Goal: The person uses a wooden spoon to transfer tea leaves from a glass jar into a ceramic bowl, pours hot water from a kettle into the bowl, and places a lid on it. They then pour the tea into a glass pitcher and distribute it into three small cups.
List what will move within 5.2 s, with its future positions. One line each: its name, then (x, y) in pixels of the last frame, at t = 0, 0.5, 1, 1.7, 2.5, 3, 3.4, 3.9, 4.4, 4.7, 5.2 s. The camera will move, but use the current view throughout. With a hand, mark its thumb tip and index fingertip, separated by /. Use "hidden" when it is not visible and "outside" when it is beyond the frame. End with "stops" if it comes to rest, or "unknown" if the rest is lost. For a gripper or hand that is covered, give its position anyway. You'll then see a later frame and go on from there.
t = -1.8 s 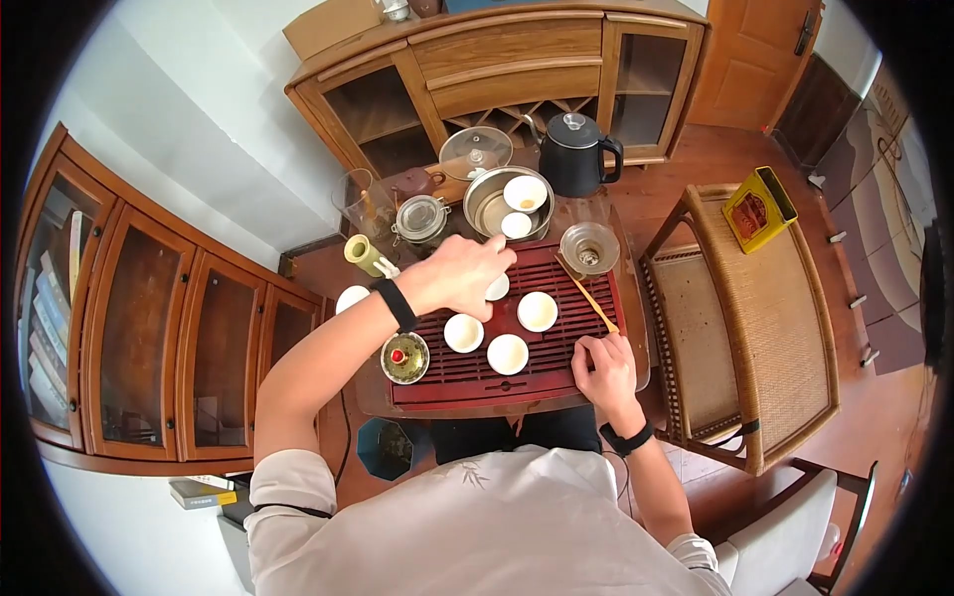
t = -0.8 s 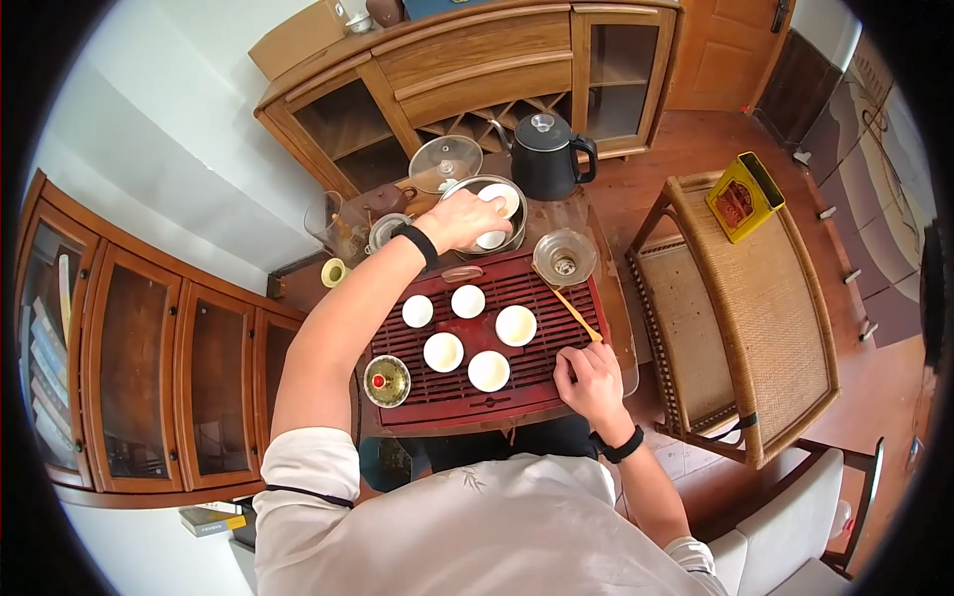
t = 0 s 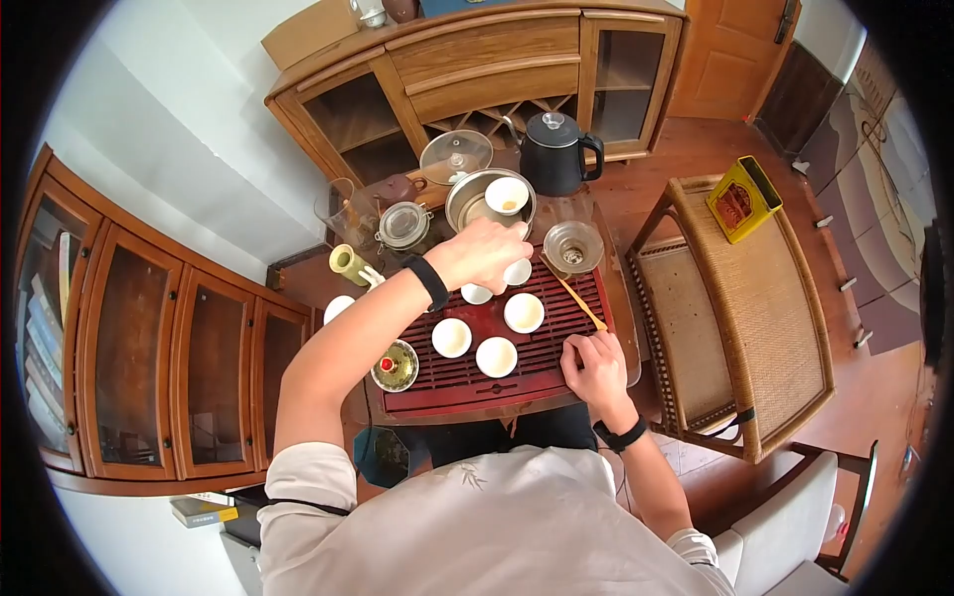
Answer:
small patterned cup with white interior: (426, 300) (426, 300) (426, 300) (428, 296) (416, 281) (414, 287) (410, 292) (414, 299) (425, 292) (433, 279) (425, 269)
left hand: (496, 280)/(517, 259) (502, 279)/(520, 254) (459, 285)/(472, 249) (418, 313)/(434, 285) (401, 301)/(415, 273) (401, 305)/(412, 278) (400, 311)/(411, 286) (414, 316)/(428, 308) (419, 316)/(438, 281) (436, 304)/(440, 270) (435, 289)/(432, 262)

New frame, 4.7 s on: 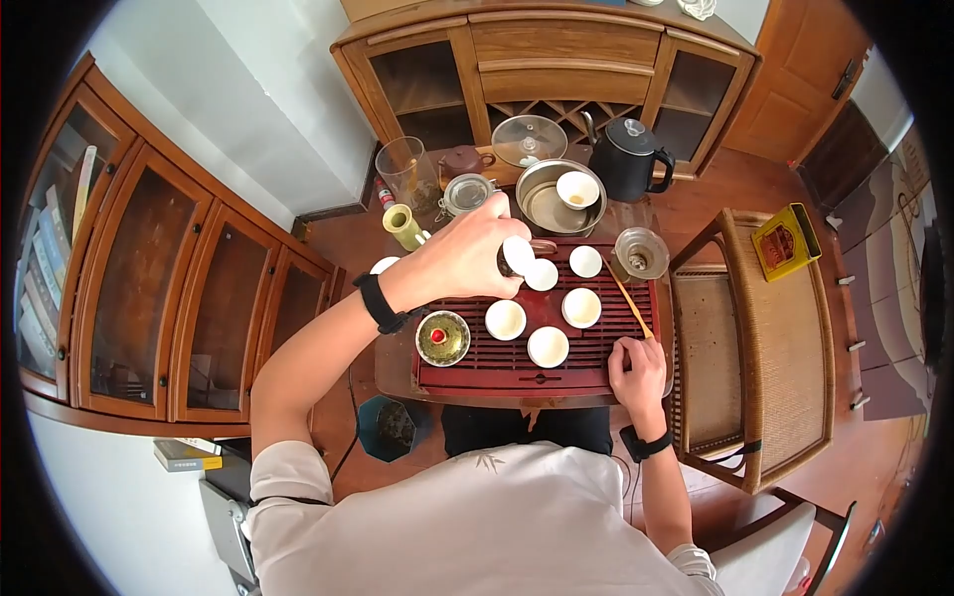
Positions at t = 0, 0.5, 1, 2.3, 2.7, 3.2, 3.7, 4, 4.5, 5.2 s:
small patterned cup with white interior: (543, 276) (543, 276) (543, 276) (544, 275) (546, 266) (544, 253) (536, 268) (542, 284) (543, 269) (548, 249)
small patterned cup with white interior: (514, 256) (504, 244) (485, 258) hidden (490, 269) stops
left hand: (512, 282)/(521, 249) (511, 267)/(509, 240) (483, 276)/(492, 245) (529, 289)/(546, 265) (539, 273)/(540, 256) (529, 268)/(539, 244) (514, 289)/(542, 250) (520, 302)/(558, 257) (530, 294)/(555, 255) (549, 270)/(538, 247)

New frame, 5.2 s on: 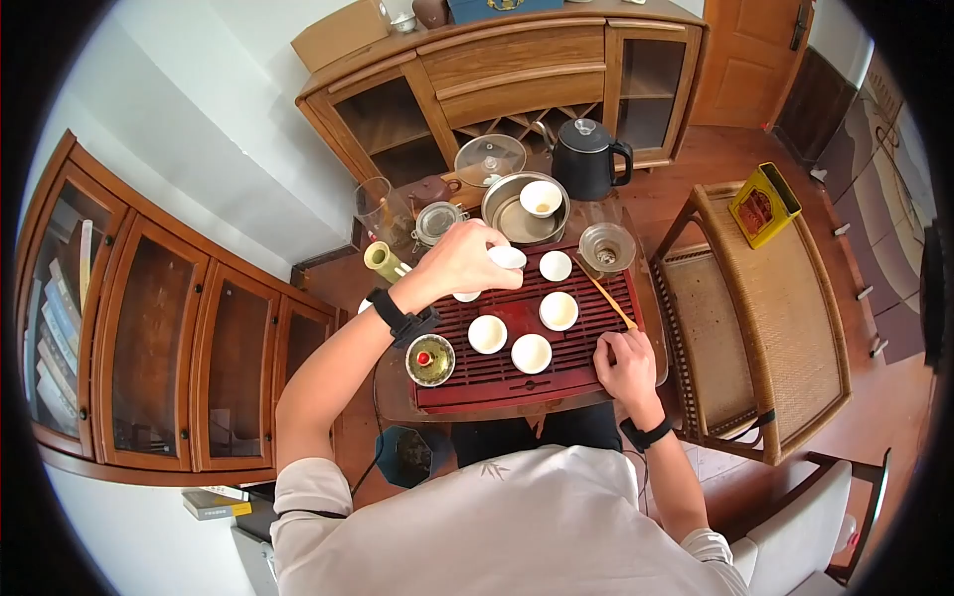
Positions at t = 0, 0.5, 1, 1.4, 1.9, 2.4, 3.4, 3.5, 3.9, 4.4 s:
small patterned cup with white interior: (505, 261) (496, 263) (493, 267) (494, 274) (517, 285) stops
small patterned cup with white interior: (555, 265) (555, 265) (555, 265) (555, 265) (555, 265) (555, 265) (545, 253) (542, 252) (543, 266) (534, 277)
left hand: (512, 280)/(501, 260) (507, 247)/(497, 254) (491, 288)/(495, 255) (493, 296)/(503, 260) (507, 301)/(519, 272) (506, 302)/(524, 267) (536, 272)/(555, 240) (533, 277)/(553, 240) (530, 289)/(556, 252) (513, 299)/(540, 261)

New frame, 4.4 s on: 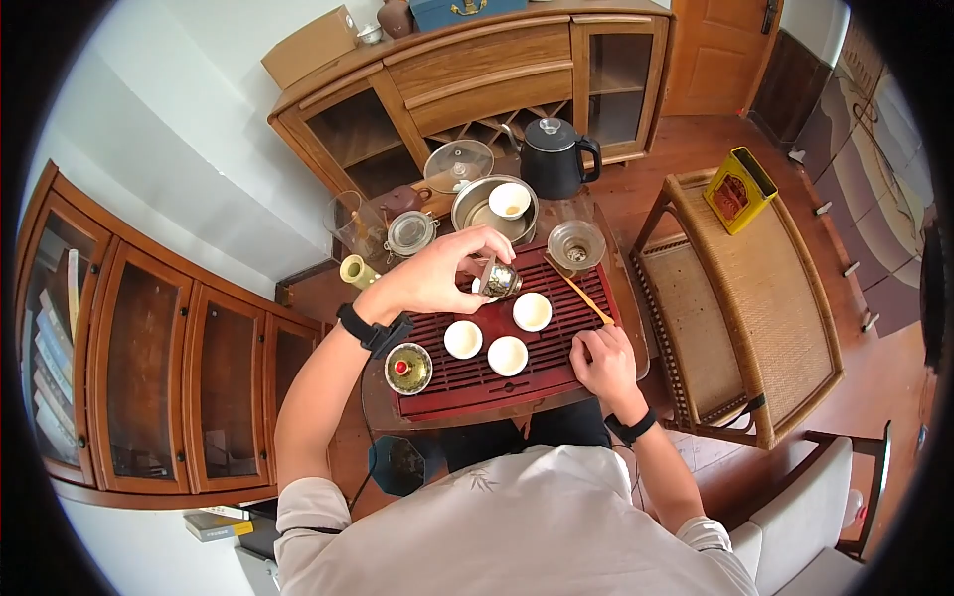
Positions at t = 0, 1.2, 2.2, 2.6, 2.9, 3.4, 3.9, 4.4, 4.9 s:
small patterned cup with white interior: (441, 296) (441, 296) (441, 296) (441, 296) (441, 296) (441, 296) (442, 295) (488, 287) (489, 287)
small patterned cup with white interior: (499, 280) (521, 304) (483, 266) (426, 282) (435, 285) (438, 292) (438, 291) (484, 284) (488, 283)
left hand: (480, 304)/(504, 264) (505, 317)/(534, 285) (491, 290)/(488, 254) (423, 301)/(435, 269) (430, 303)/(443, 272) (432, 310)/(441, 279) (436, 308)/(445, 277) (475, 301)/(493, 270) (476, 300)/(493, 271)

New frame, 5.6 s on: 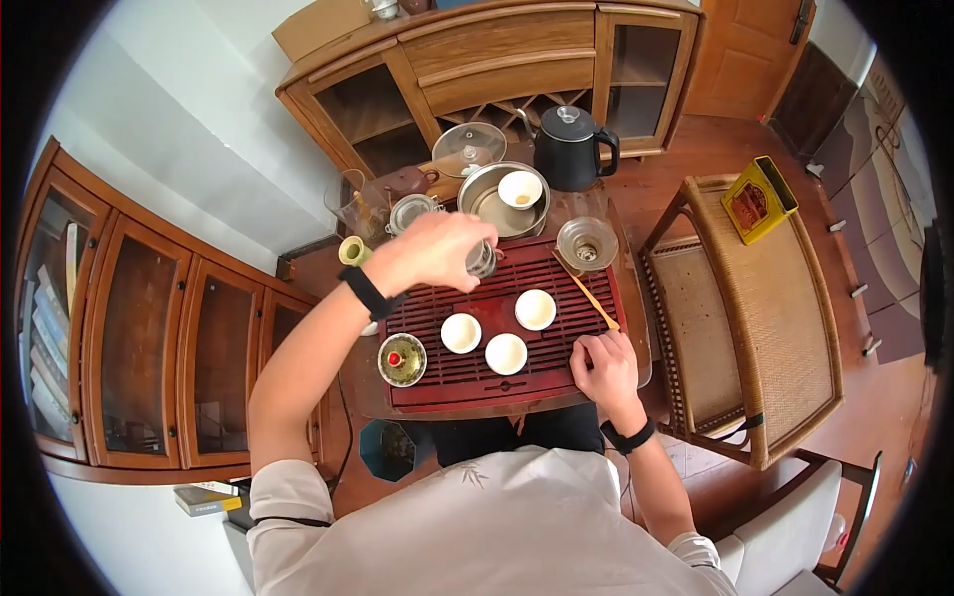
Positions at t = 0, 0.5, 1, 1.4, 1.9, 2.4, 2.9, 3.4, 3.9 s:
small patterned cup with white interior: (483, 264) (482, 198) (486, 195) (487, 194) (488, 189) stops
small patterned cup with white interior: (480, 259) (481, 191) (486, 188) (488, 188) (489, 181) (488, 180) (487, 205) stops
small patterned cup with white interior: (477, 255) (479, 188) (483, 187) (485, 186) (487, 180) (486, 178) (485, 203) stops
left hand: (469, 281)/(486, 245) (467, 212)/(480, 182) (470, 204)/(489, 182) (472, 202)/(490, 182) (472, 197)/(497, 172) (469, 194)/(490, 171) (478, 222)/(470, 198) (488, 232)/(479, 208) (476, 226)/(477, 197)

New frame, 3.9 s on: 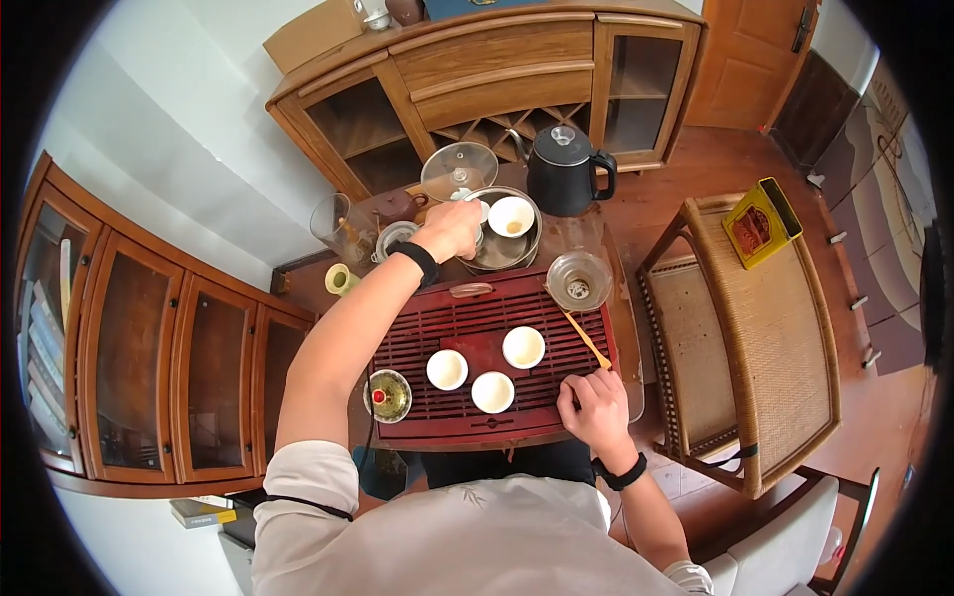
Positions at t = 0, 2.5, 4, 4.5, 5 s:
small patterned cup with white interior: (474, 238) (496, 246) stops
small patterned cup with white interior: (473, 234) (494, 241) (470, 234) stops
left hand: (464, 255)/(466, 224) (498, 262)/(489, 233) (478, 244)/(478, 213) (423, 186)/(427, 182) (431, 165)/(427, 172)

